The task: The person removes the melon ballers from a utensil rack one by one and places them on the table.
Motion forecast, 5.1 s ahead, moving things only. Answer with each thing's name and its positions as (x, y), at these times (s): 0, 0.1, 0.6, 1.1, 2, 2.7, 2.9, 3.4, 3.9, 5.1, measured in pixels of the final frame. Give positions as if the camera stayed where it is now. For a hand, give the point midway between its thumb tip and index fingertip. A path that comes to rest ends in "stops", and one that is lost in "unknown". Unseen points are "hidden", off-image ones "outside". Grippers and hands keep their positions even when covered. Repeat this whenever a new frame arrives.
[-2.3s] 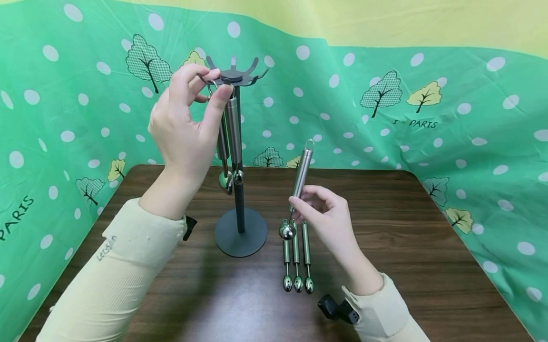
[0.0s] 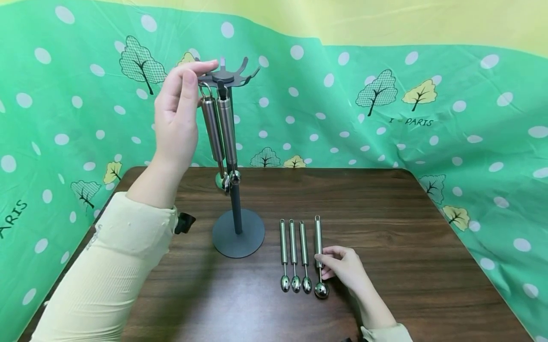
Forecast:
left hand: (210, 69) (212, 70) (214, 74) (214, 74) (214, 75) (215, 70) (214, 69) (217, 73) (223, 80) (222, 81)
right hand: (326, 256) (326, 257) (325, 259) (326, 259) (326, 254) (331, 237) (329, 227) (309, 203) (281, 181) (240, 149)

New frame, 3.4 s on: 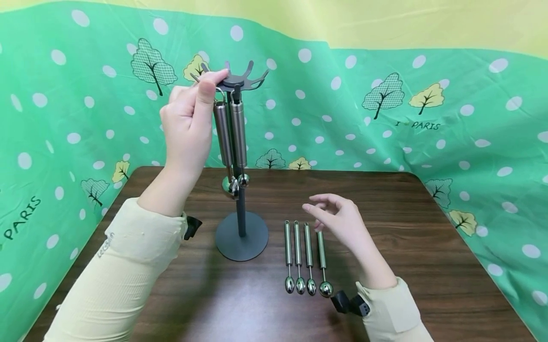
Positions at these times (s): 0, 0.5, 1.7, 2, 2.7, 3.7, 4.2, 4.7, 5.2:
small oval steel melon baller: (241, 140) (241, 140) (242, 143) (243, 143) (248, 141) (286, 174) (297, 196) (301, 220) (313, 232)
right hand: (315, 204) (288, 182) (249, 150) (250, 151) (253, 150) (291, 180) (304, 201) (309, 224) (321, 235)

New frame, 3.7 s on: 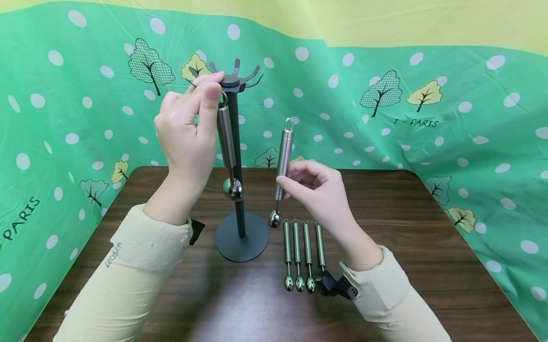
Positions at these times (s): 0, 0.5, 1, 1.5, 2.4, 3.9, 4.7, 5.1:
small oval steel melon baller: (283, 171) (294, 194) (299, 218) (312, 230) (333, 237) (336, 256) stops
right hand: (289, 178) (302, 199) (308, 222) (319, 233) (341, 235) (345, 253) stops

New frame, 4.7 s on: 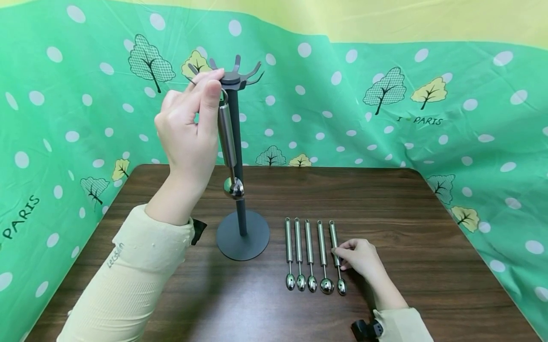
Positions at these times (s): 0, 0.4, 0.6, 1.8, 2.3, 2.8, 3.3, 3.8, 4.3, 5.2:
left hand: (228, 77) (228, 78) (228, 77) (226, 78) (205, 63) (197, 57) (190, 53) (198, 56) (208, 63) (214, 66)
right hand: (345, 253) (344, 253) (344, 253) (354, 237) (347, 222) (333, 209) (311, 198) (286, 181) (263, 167) (242, 152)

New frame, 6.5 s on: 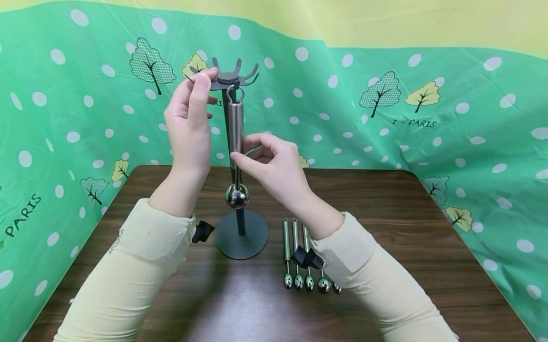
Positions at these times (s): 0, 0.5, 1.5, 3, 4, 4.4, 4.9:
large steel melon baller: (236, 145) (243, 142) (287, 164) (328, 194) (348, 219) (354, 230) (355, 240)
left hand: (218, 76) (218, 80) (226, 80) (225, 81) (208, 66) (215, 68) (217, 69)
right hand: (243, 151) (249, 147) (294, 167) (335, 194) (356, 213) (362, 223) (364, 233)

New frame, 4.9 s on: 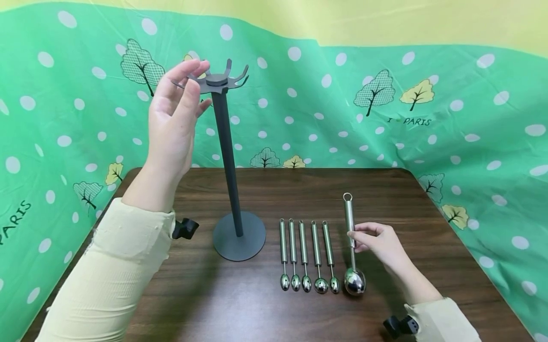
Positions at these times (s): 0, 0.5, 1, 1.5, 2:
large steel melon baller: (351, 240) (350, 249) (349, 253) stops
right hand: (360, 232) (358, 240) (356, 245) stops

